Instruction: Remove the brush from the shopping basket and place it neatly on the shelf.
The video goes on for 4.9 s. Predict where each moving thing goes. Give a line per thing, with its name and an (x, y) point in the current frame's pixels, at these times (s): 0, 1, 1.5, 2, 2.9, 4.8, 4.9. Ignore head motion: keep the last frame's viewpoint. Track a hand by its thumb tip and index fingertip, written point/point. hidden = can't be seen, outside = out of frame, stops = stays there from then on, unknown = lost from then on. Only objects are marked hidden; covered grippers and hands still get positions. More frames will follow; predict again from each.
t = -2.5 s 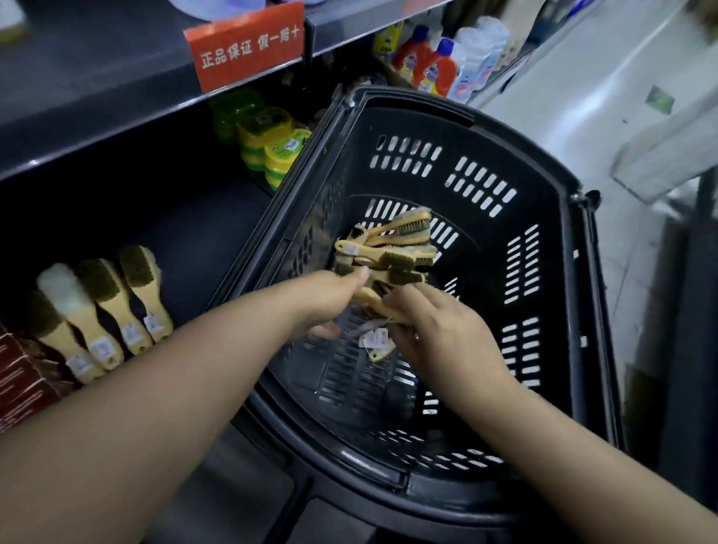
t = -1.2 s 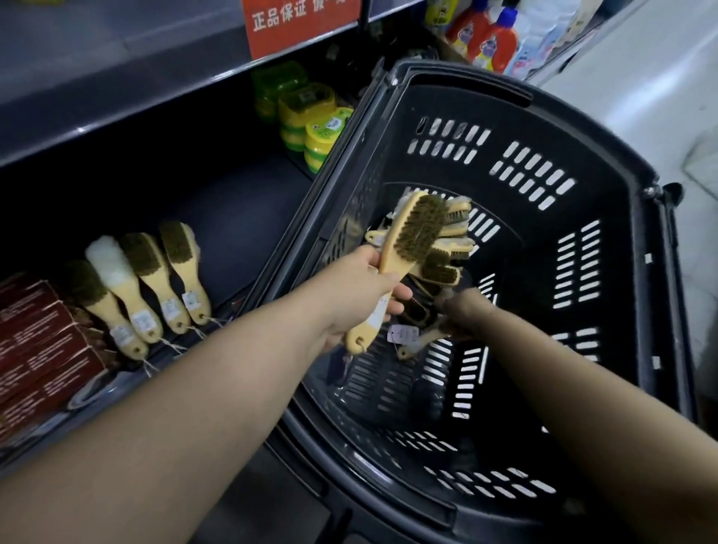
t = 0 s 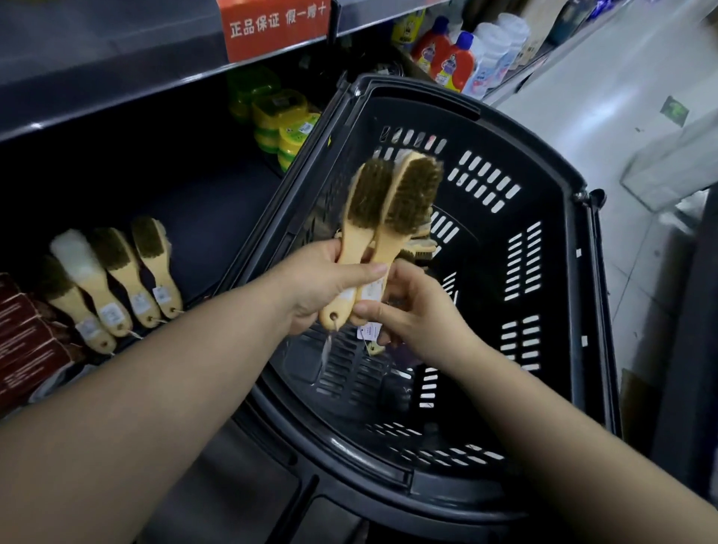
double-sided wooden shoe brush: (356, 238) (347, 235) (355, 242) (352, 248) (339, 235) (328, 250) (332, 252)
double-sided wooden shoe brush: (395, 230) (384, 234) (392, 245) (391, 248) (377, 227) hidden hidden
double-sided wooden shoe brush: hidden (407, 327) (402, 330) (400, 320) (423, 254) (359, 248) (365, 253)
left hand: (385, 272)/(387, 263) (366, 269)/(366, 251) (374, 280)/(374, 264) (371, 283)/(375, 265) (365, 264)/(371, 250) (367, 281)/(355, 266) (367, 289)/(359, 276)
right hand: (352, 307)/(361, 285) (405, 341)/(409, 340) (389, 345)/(392, 347) (399, 336)/(404, 333) (394, 264)/(374, 261) unknown

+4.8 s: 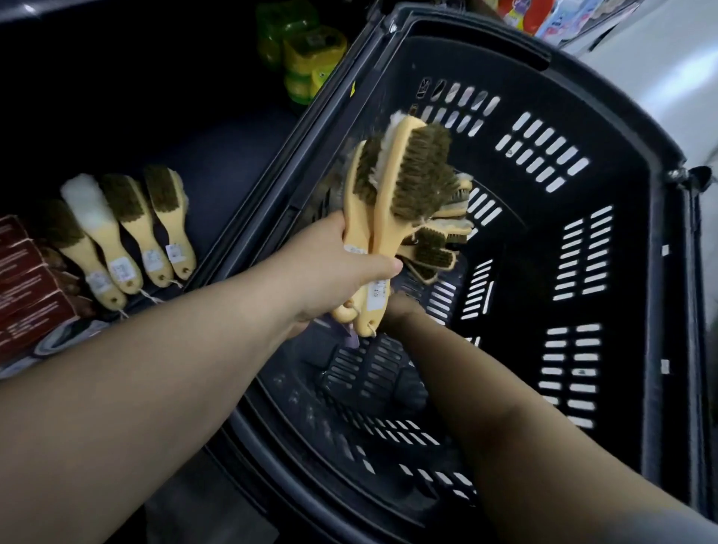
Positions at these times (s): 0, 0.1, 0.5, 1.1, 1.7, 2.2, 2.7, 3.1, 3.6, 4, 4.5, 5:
black shopping basket: (466, 280) (466, 280) (466, 280) (466, 280) (518, 308) (569, 270) (311, 210) stops
double-sided wooden shoe brush: (357, 219) (361, 222) (368, 212) outside (6, 305) (69, 277) (103, 268) (79, 228) (54, 250) (82, 246) (93, 222) (87, 225)
double-sided wooden shoe brush: hidden hidden (465, 186) outside (31, 249) (114, 235) (151, 231) (122, 185) (94, 212) (109, 199) (116, 185) (97, 202)
double-sided wooden shoe brush: (395, 219) (401, 225) (410, 213) outside (24, 310) (104, 287) (142, 282) (101, 227) (71, 241) (96, 233) (112, 209) (130, 184)
double-sided wooden shoe brush: hidden hidden (463, 243) outside (34, 310) (120, 286) (153, 298) (115, 220) (187, 199) (172, 205) (121, 203) (121, 203)
left hand: (400, 260)/(388, 240) (400, 269)/(391, 253) (417, 270)/(412, 257) outside/(38, 346) (96, 374)/(127, 337) (170, 338)/(196, 333) (217, 327)/(213, 332) (159, 272)/(177, 263) (128, 271)/(122, 254) (145, 261)/(143, 245) (162, 225)/(159, 218) (148, 237)/(155, 222)

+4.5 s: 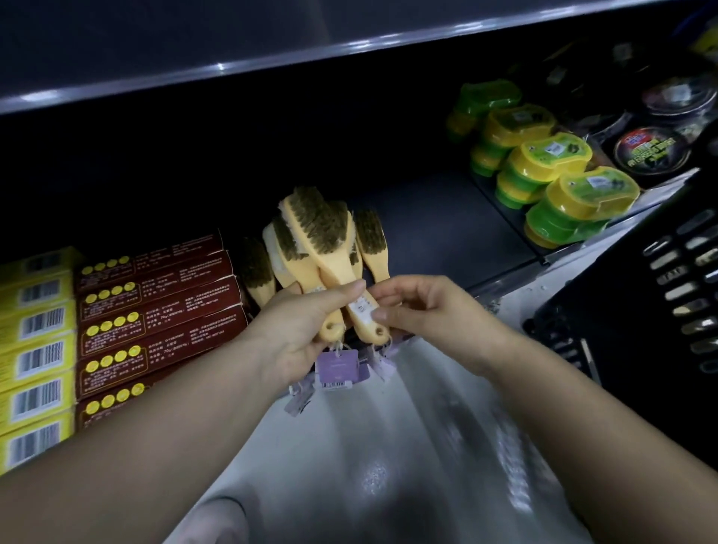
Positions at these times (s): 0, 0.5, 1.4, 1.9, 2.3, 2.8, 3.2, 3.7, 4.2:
double-sided wooden shoe brush: (296, 269) (301, 272) (322, 268) (335, 264) (351, 268) (382, 252) (460, 222) (452, 235) (460, 226)
double-sided wooden shoe brush: (340, 236) (332, 252) (361, 256) (431, 225) (427, 243) (428, 234) stops
double-sided wooden shoe brush: (333, 260) (373, 239) (402, 241) stops
left hand: (368, 285)/(355, 275) (365, 299)/(364, 280) (378, 278)/(366, 272) (352, 261)/(375, 280) (363, 279)/(387, 279) (402, 273)/(408, 273) (429, 281)/(431, 249) (436, 317)/(446, 284) (461, 298)/(476, 263)
right hand: (370, 314)/(360, 298) (392, 306)/(371, 293) (387, 263)/(381, 284) (436, 267)/(425, 262) (442, 271)/(430, 271) (408, 269)/(407, 287) (459, 246)/(455, 257) (465, 263)/(463, 270) (499, 238)/(505, 249)

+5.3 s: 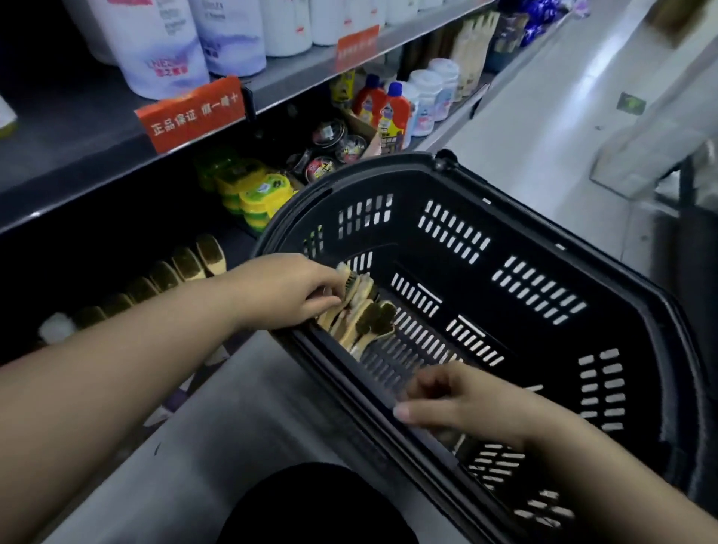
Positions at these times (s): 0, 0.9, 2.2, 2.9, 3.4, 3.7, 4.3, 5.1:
black shopping basket: (482, 337) (430, 326) stops
double-sided wooden shoe brush: hidden (363, 325) (339, 269) (326, 248) (326, 246) (320, 244) (328, 257) (322, 253)
double-sided wooden shoe brush: hidden hidden (381, 271) (345, 267) (352, 258) (346, 253) (357, 268) (350, 269)
flat wooden brush with black bristles: hidden hidden hidden hidden (380, 326) (380, 280) (352, 321) (335, 320)
flat wooden brush with black bristles: hidden (348, 369) (348, 369) (348, 369) (348, 369) (348, 369) (348, 369) (364, 398)
left hand: (344, 299)/(345, 300) (352, 322)/(340, 306) (352, 262)/(352, 289) (335, 296)/(332, 282) (348, 280)/(340, 285) (344, 271)/(342, 276) (366, 293)/(362, 297) (349, 307)/(346, 290)
right hand: (390, 416)/(397, 415) (352, 321)/(353, 330) (382, 267)/(359, 269) (354, 350)/(352, 363) (356, 364)/(349, 351) (357, 294)/(359, 300) (349, 308)/(339, 310) (368, 417)/(376, 406)

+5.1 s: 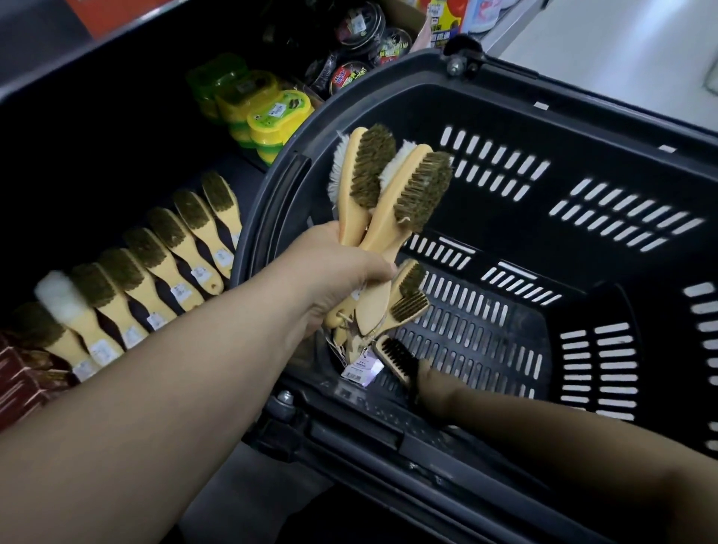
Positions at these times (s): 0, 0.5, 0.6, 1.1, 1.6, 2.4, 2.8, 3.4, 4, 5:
double-sided wooden shoe brush: (357, 196) (349, 153) (309, 131) outside outside (93, 264) (61, 290) outside outside outside
double-sided wooden shoe brush: (396, 219) (395, 179) (366, 163) (13, 345) (53, 311) (140, 264) (113, 290) outside outside (85, 314)
flat wooden brush with black bristles: (376, 292) (391, 263) (365, 262) (44, 425) (94, 356) (176, 278) (152, 302) (56, 324) (60, 334) (25, 316)
flat wooden brush with black bristles: (404, 368) (441, 234) (419, 230) (6, 368) (176, 253) (239, 198) (244, 201) stops
left hand: (395, 274)/(390, 249) (404, 244)/(395, 207) (383, 230)/(374, 191) (18, 427)/(28, 380) (54, 361)/(63, 323) (160, 274)/(143, 260) (133, 300)/(119, 278) outside outside (0, 360)/outside
right hand: (408, 388)/(417, 374) (441, 227)/(402, 228) (420, 214)/(375, 213) (71, 363)/(27, 389) (210, 273)/(202, 264) (263, 211)/(251, 199) (132, 267)/(141, 284) (64, 359)/(58, 347) (61, 352)/(70, 331) (95, 340)/(92, 310)

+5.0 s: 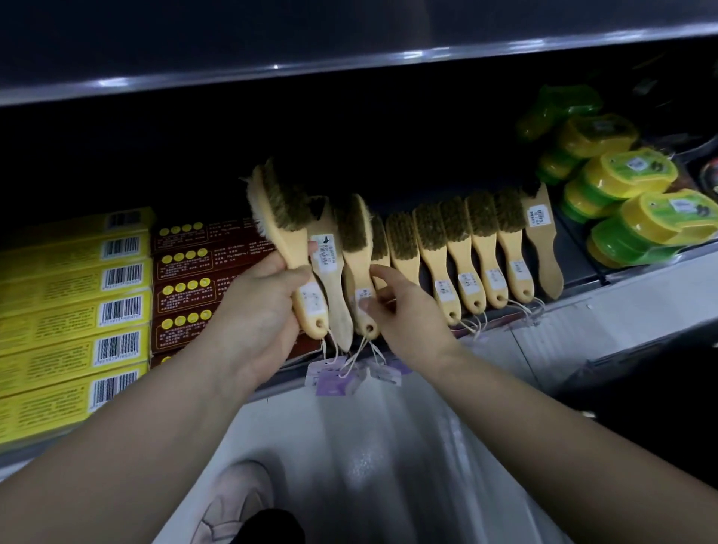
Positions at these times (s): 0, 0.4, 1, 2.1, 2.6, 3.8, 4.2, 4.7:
black shopping basket: (662, 415) (662, 415) (662, 415) (662, 415) outside outside stops
double-sided wooden shoe brush: (291, 247) (359, 240) (392, 257) (398, 233) stops
double-sided wooden shoe brush: (358, 260) (360, 250) (363, 234) stops
double-sided wooden shoe brush: hidden hidden hidden hidden hidden (603, 378) outside outside
left hand: (310, 269)/(329, 244) (373, 264)/(369, 245) (384, 302)/(380, 233) outside outside outside outside outside
right hand: (363, 292)/(366, 260) (396, 269)/(379, 256) (391, 292)/(401, 262) outside outside (639, 351)/(620, 346) outside (603, 343)/(623, 346)

